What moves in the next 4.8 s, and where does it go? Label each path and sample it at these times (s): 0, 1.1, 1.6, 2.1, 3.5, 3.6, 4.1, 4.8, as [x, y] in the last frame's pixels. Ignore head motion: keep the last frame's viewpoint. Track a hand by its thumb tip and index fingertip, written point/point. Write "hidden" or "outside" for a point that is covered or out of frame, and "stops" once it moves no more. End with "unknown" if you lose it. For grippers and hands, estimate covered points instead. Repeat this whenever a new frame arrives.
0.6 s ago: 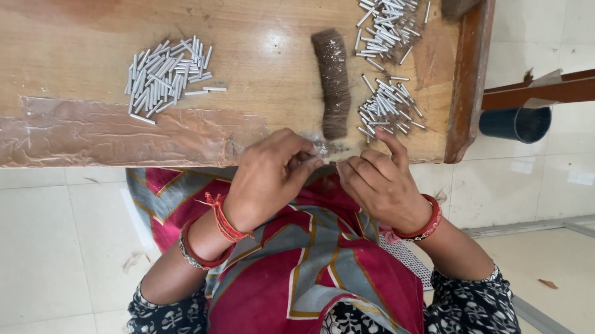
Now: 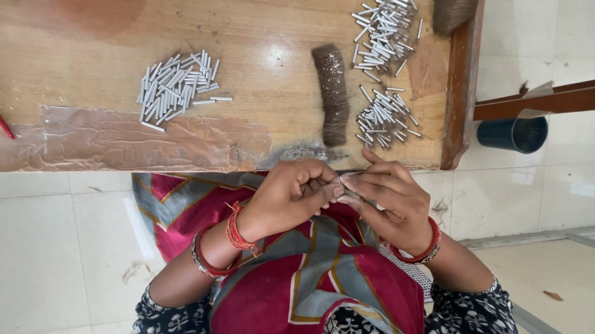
small white rod wound with hair: [340, 186] [357, 186] [353, 195] [352, 193] [346, 194] [346, 195] [353, 181] [342, 152]
left hand: [338, 190]/[336, 190] [322, 172]/[328, 157] [338, 186]/[337, 179] [335, 183]/[333, 175] [335, 192]/[330, 185] [335, 193]/[331, 187] [343, 180]/[336, 173] [333, 144]/[339, 137]
right hand: [347, 198]/[346, 178] [362, 191]/[360, 184] [359, 202]/[362, 192] [355, 193]/[357, 183] [360, 202]/[354, 186] [363, 204]/[352, 187] [362, 188]/[360, 178] [366, 170]/[343, 161]

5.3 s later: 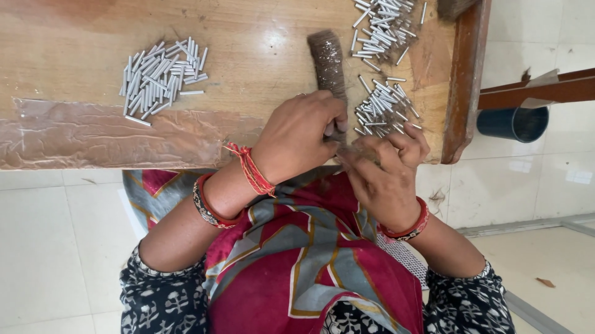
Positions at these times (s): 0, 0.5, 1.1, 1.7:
left hand: [333, 143]/[336, 127] [333, 138]/[336, 122] [305, 156]/[297, 146] [330, 181]/[329, 179]
right hand: [349, 163]/[344, 157] [345, 168]/[341, 161] [337, 172]/[334, 162] [341, 189]/[341, 169]

